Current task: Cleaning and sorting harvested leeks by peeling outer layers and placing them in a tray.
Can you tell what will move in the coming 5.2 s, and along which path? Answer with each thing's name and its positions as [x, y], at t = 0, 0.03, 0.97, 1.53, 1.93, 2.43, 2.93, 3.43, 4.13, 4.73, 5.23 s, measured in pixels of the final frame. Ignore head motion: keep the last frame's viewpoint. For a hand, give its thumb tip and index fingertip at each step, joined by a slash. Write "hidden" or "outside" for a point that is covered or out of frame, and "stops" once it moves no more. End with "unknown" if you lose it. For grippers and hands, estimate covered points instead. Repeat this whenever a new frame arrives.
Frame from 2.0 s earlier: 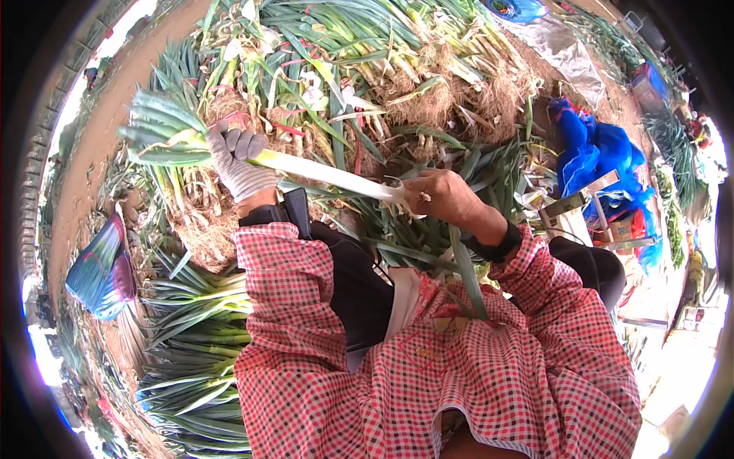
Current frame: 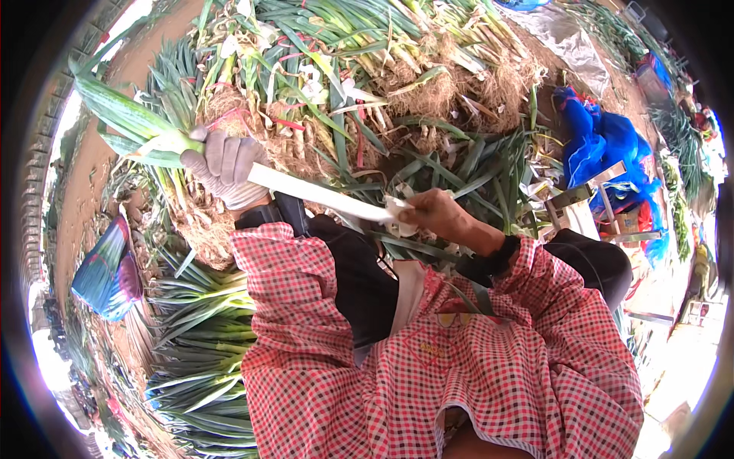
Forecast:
leek with long white stalk: [243, 170] [245, 162] [252, 150] [256, 152] [284, 159] [240, 160] [360, 99] [659, 118] [704, 316] [599, 268] [589, 267]
left hand: [179, 156]/[199, 126] [180, 153]/[202, 119] [183, 151]/[214, 155] [190, 137]/[212, 150] [243, 128]/[253, 145] [198, 148]/[213, 153] [343, 87]/[357, 83] [329, 102]/[335, 94] [452, 204]/[442, 189] [586, 253]/[598, 231] [564, 214]/[557, 206]
right hand: [397, 213]/[397, 211] [399, 211]/[399, 204] [413, 170]/[414, 164] [426, 164]/[381, 157] [459, 268]/[423, 199] [582, 305]/[554, 304] [393, 139]/[384, 116] unknown

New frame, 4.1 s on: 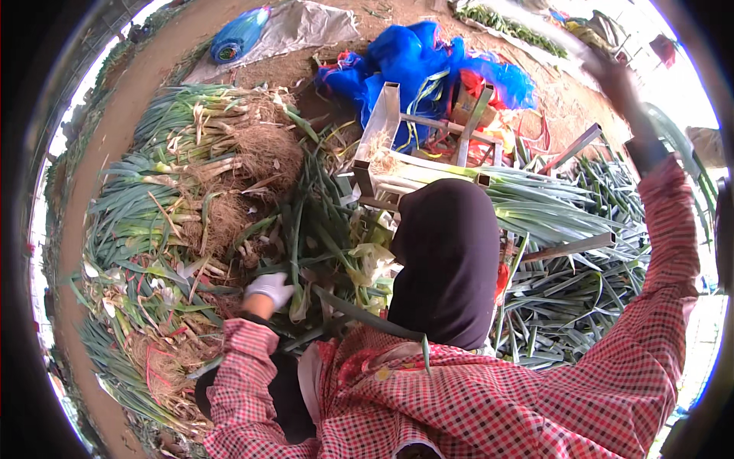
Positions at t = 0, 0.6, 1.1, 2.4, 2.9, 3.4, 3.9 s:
leek with long white stalk: [625, 83] [482, 168] [473, 179] [485, 181] [485, 175] [486, 174] [476, 185]
left hand: [294, 286]/[284, 277] [452, 177]/[445, 147] [406, 168]/[396, 167] [410, 174]/[394, 170] [416, 173]/[399, 168] [411, 175]/[394, 170] [421, 181]/[399, 169]
right hand: [581, 71]/[589, 61] [455, 180]/[463, 170] [492, 191]/[480, 172] [469, 208]/[469, 188] [492, 213]/[500, 197] [496, 197]/[491, 165] [466, 201]/[471, 183]

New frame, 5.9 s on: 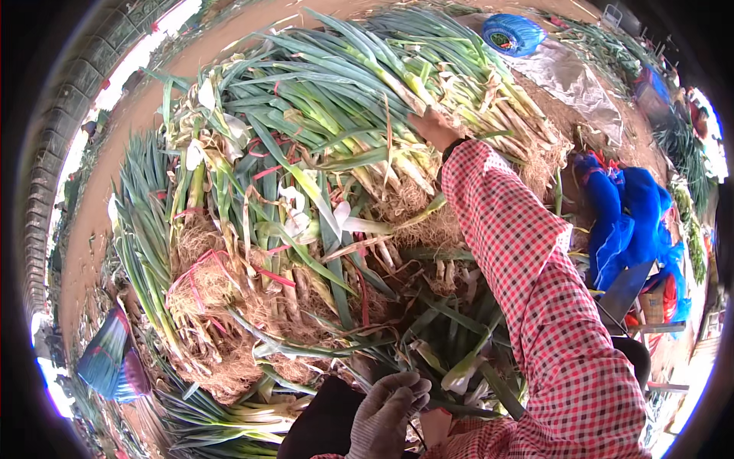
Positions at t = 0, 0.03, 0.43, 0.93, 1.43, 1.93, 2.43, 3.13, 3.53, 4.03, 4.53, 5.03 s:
leek with thick blue-green leaves: [411, 99] [411, 99] [409, 99] [421, 248] [396, 327] [345, 309] [340, 344] [342, 370] [275, 325] [349, 370] [406, 354] [376, 348]
left hand: [417, 386]/[423, 371] [409, 387]/[416, 373] [442, 352]/[449, 334] [355, 334]/[361, 325] [256, 303]/[298, 246] [264, 335]/[272, 258] [229, 320]/[289, 259] [272, 332]/[300, 303] [177, 310]/[197, 306] [340, 406]/[353, 361] [467, 401]/[459, 403] [317, 346]/[350, 320]
right hand: [402, 117]/[417, 119] [397, 117]/[412, 121] [421, 100]/[415, 111] [427, 271]/[402, 286] [426, 337]/[422, 327] [377, 338]/[394, 269] [313, 337]/[340, 326] [360, 355]/[360, 350] [493, 329]/[496, 311] [429, 408]/[427, 396] [455, 392]/[459, 377] [448, 385]/[452, 365]

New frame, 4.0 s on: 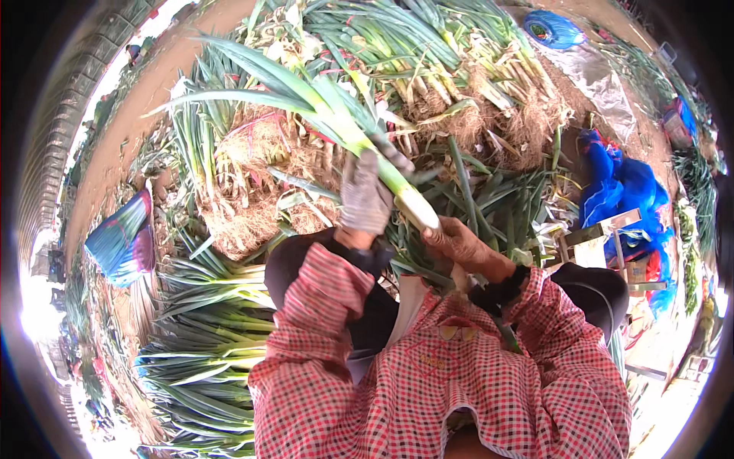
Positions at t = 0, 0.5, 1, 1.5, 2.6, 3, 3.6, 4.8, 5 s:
leek with thick blue-green leaves: [373, 158] [412, 163] [391, 155] [394, 156] [388, 149] [415, 156] [398, 163] [379, 195] [344, 186]
left hand: [365, 155]/[379, 141] [453, 215]/[447, 215] [353, 146]/[378, 145] [416, 178]/[407, 187] [376, 127]/[391, 131] [426, 157]/[415, 149] [401, 152]/[395, 151] [363, 178]/[385, 199] [318, 158]/[339, 179]
right hand: [422, 234]/[421, 238] [444, 236]/[449, 230] [439, 227]/[445, 195] [439, 246]/[439, 228] [478, 206]/[489, 188] [451, 211]/[455, 191] [442, 225]/[452, 222] [427, 248]/[415, 227] [425, 245]/[421, 223]

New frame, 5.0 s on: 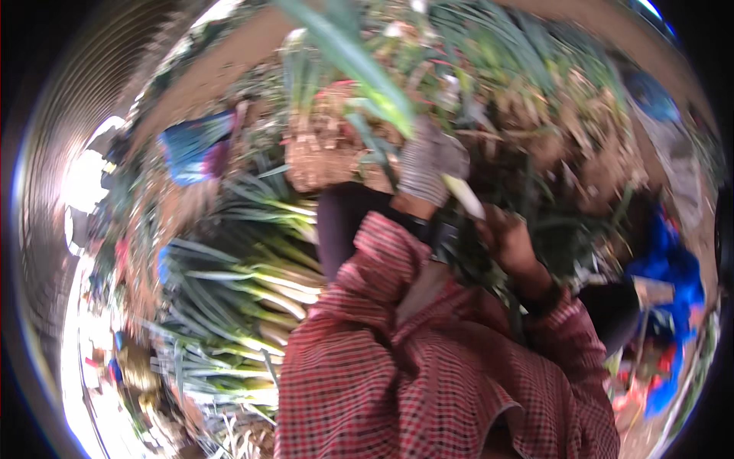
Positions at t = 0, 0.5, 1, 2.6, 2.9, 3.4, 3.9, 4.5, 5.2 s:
leek with thick blue-green leaves: [427, 151] [399, 149] [341, 149] [411, 130] [446, 126] [436, 114] [436, 107] [426, 117] [415, 117]
left hand: [413, 119]/[425, 141] [356, 113]/[373, 120] [297, 120]/[311, 137] [396, 99]/[399, 109] [441, 112]/[434, 105] [446, 111]/[436, 98] [444, 113]/[444, 99] [422, 100]/[418, 98] [395, 86]/[402, 99]
right hand: [476, 230]/[479, 209] [503, 243]/[507, 232] [563, 262]/[572, 232] [497, 349]/[496, 327] [494, 201]/[506, 159] [505, 185]/[510, 169] [498, 196]/[510, 188] [489, 215]/[497, 208] [494, 200]/[500, 195]

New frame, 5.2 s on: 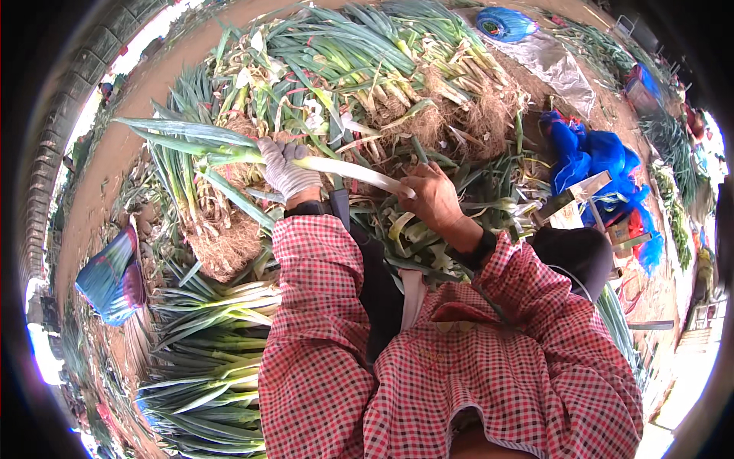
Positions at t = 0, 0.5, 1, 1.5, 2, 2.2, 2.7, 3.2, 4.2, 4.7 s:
left hand: [257, 138]/[269, 148] [249, 145]/[260, 148] [237, 147]/[251, 141] [290, 127]/[292, 136] [277, 134]/[286, 140] [274, 134]/[283, 146] [279, 135]/[285, 140] [297, 135]/[298, 140] [237, 148]/[260, 151] [233, 149]/[255, 164]
right hand: [401, 197]/[404, 188] [399, 194]/[404, 192] [425, 186]/[420, 194] [413, 219]/[415, 213] [409, 214]/[410, 215] [412, 219]/[410, 214] [406, 235]/[408, 229] [407, 240]/[409, 236] [416, 202]/[411, 192] [478, 213]/[480, 199]

